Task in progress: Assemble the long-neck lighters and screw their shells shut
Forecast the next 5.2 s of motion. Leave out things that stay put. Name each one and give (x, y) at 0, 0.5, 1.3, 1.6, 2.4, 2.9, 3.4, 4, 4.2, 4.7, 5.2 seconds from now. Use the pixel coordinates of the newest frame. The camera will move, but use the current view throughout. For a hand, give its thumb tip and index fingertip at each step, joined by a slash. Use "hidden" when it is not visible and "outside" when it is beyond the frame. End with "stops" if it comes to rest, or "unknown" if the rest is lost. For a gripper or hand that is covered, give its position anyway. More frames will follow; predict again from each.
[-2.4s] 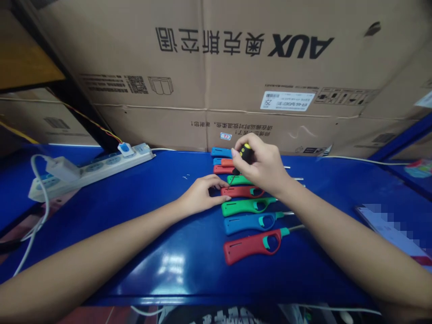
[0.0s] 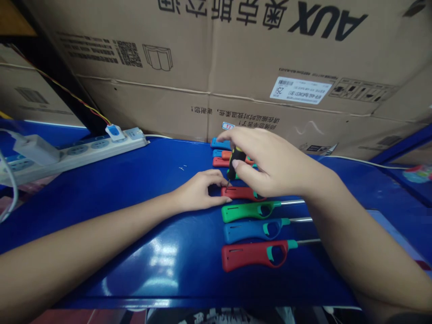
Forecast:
black and yellow screwdriver: (236, 160) (239, 160) (239, 160) (236, 158) (237, 159) (239, 160) (241, 158) (250, 154) (270, 137) (264, 141) (249, 146)
left hand: (231, 200)/(230, 190) (230, 200)/(230, 190) (230, 199)/(227, 192) (232, 199)/(227, 193) (232, 199)/(227, 193) (232, 199)/(228, 193) (232, 199)/(228, 193) (232, 201)/(227, 193) (230, 196)/(227, 194) (230, 190)/(225, 190) (206, 161)/(201, 165)
right hand: (232, 160)/(224, 156) (229, 164)/(231, 159) (233, 161)/(228, 153) (232, 161)/(227, 153) (232, 164)/(229, 154) (232, 167)/(227, 158) (237, 162)/(232, 156) (248, 156)/(238, 152) (266, 141)/(258, 137) (260, 143)/(251, 137) (247, 142)/(246, 145)

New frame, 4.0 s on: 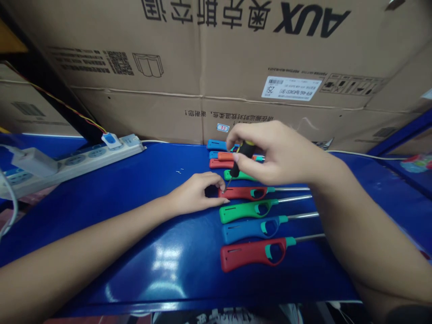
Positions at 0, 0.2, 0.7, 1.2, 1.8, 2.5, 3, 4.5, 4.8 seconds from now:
black and yellow screwdriver: (242, 155) (262, 137) (257, 141) (243, 146) (246, 144) (245, 146) (241, 151) (240, 155) (239, 156)
green long-neck lighter: (238, 176) (238, 176) (238, 176) (238, 176) (238, 176) (257, 176) (257, 181) (255, 185) (254, 186)
left hand: (230, 201)/(224, 194) (227, 197)/(224, 195) (227, 190)/(222, 191) (203, 164)/(198, 168) (188, 160)/(183, 166) (235, 183)/(237, 171) (234, 189)/(234, 176) (234, 193)/(235, 181) (234, 193)/(235, 181)
right hand: (240, 157)/(231, 153) (258, 141)/(250, 137) (253, 143)/(244, 138) (240, 143)/(240, 145) (243, 143)/(243, 145) (242, 145)/(240, 146) (238, 150)/(236, 151) (234, 153)/(231, 155) (234, 153)/(231, 156)

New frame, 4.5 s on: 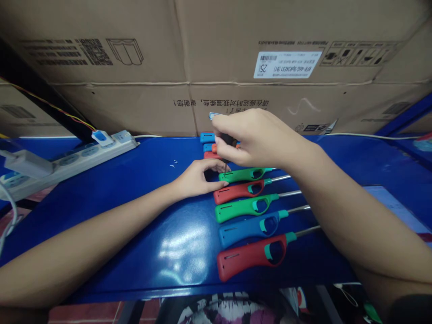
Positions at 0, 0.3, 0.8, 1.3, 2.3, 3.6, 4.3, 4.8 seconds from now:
right hand: (221, 142)/(219, 144) (221, 142)/(220, 145) (215, 133)/(212, 129) (211, 144)/(211, 139) (220, 142)/(219, 139) (219, 143)/(222, 143) (217, 147)/(218, 144) (217, 149)/(216, 143)

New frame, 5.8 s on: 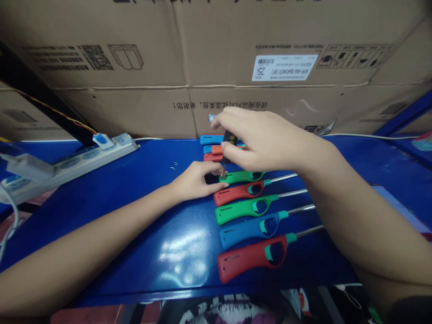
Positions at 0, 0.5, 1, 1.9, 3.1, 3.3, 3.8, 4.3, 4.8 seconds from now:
black and yellow screwdriver: (229, 141) (226, 142) (227, 143) (229, 141) (227, 141) (229, 143) (253, 131) (251, 129) (250, 133)
left hand: (228, 185)/(224, 179) (228, 185)/(223, 179) (228, 185)/(224, 179) (228, 185)/(223, 179) (228, 185)/(224, 179) (227, 185)/(224, 179) (227, 179)/(226, 181) (226, 171)/(220, 174) (179, 151)/(174, 159)
right hand: (223, 143)/(222, 140) (221, 147)/(219, 140) (222, 149)/(221, 140) (224, 146)/(220, 141) (224, 147)/(218, 138) (222, 146)/(222, 143) (247, 133)/(247, 134) (247, 128)/(243, 128) (244, 134)/(245, 135)

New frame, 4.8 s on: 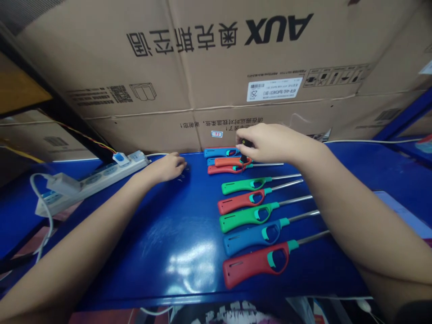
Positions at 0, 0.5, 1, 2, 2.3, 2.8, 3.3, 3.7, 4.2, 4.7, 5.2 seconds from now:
black and yellow screwdriver: (247, 147) (246, 148) (248, 148) (247, 142) (247, 143) (246, 148) (244, 144) (229, 153) (226, 154) (213, 149) (214, 150)
red long-neck lighter: (227, 169) (227, 169) (227, 169) (227, 169) (227, 169) (227, 169) (233, 178) (232, 179) (226, 181) stops
left hand: (186, 165)/(181, 172) (193, 172)/(195, 171) (183, 178)/(186, 178) (184, 172)/(191, 175) (185, 176)/(192, 181) (193, 170)/(200, 168) (218, 183)/(221, 176) (220, 186)/(221, 178) (220, 187)/(221, 178) (220, 187)/(220, 181) (220, 187)/(219, 182)
right hand: (241, 148)/(243, 148) (240, 150)/(244, 151) (243, 151)/(247, 154) (243, 143)/(245, 145) (243, 145)/(246, 146) (242, 148)/(246, 150) (240, 147)/(239, 147) (225, 154)/(223, 152) (224, 154)/(223, 152) (210, 148)/(210, 151) (209, 150)/(210, 150)

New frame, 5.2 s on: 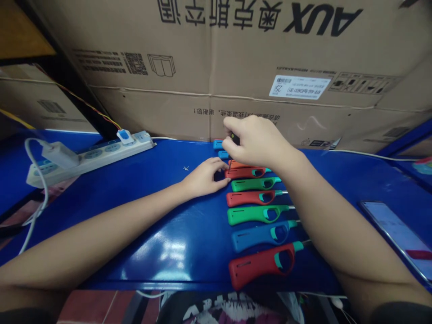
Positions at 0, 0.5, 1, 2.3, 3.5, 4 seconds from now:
right hand: (230, 139)/(228, 140) (231, 135)/(232, 138) (226, 135)/(231, 135) (231, 136)/(236, 142) (233, 142)/(232, 136) (236, 138)/(234, 132)

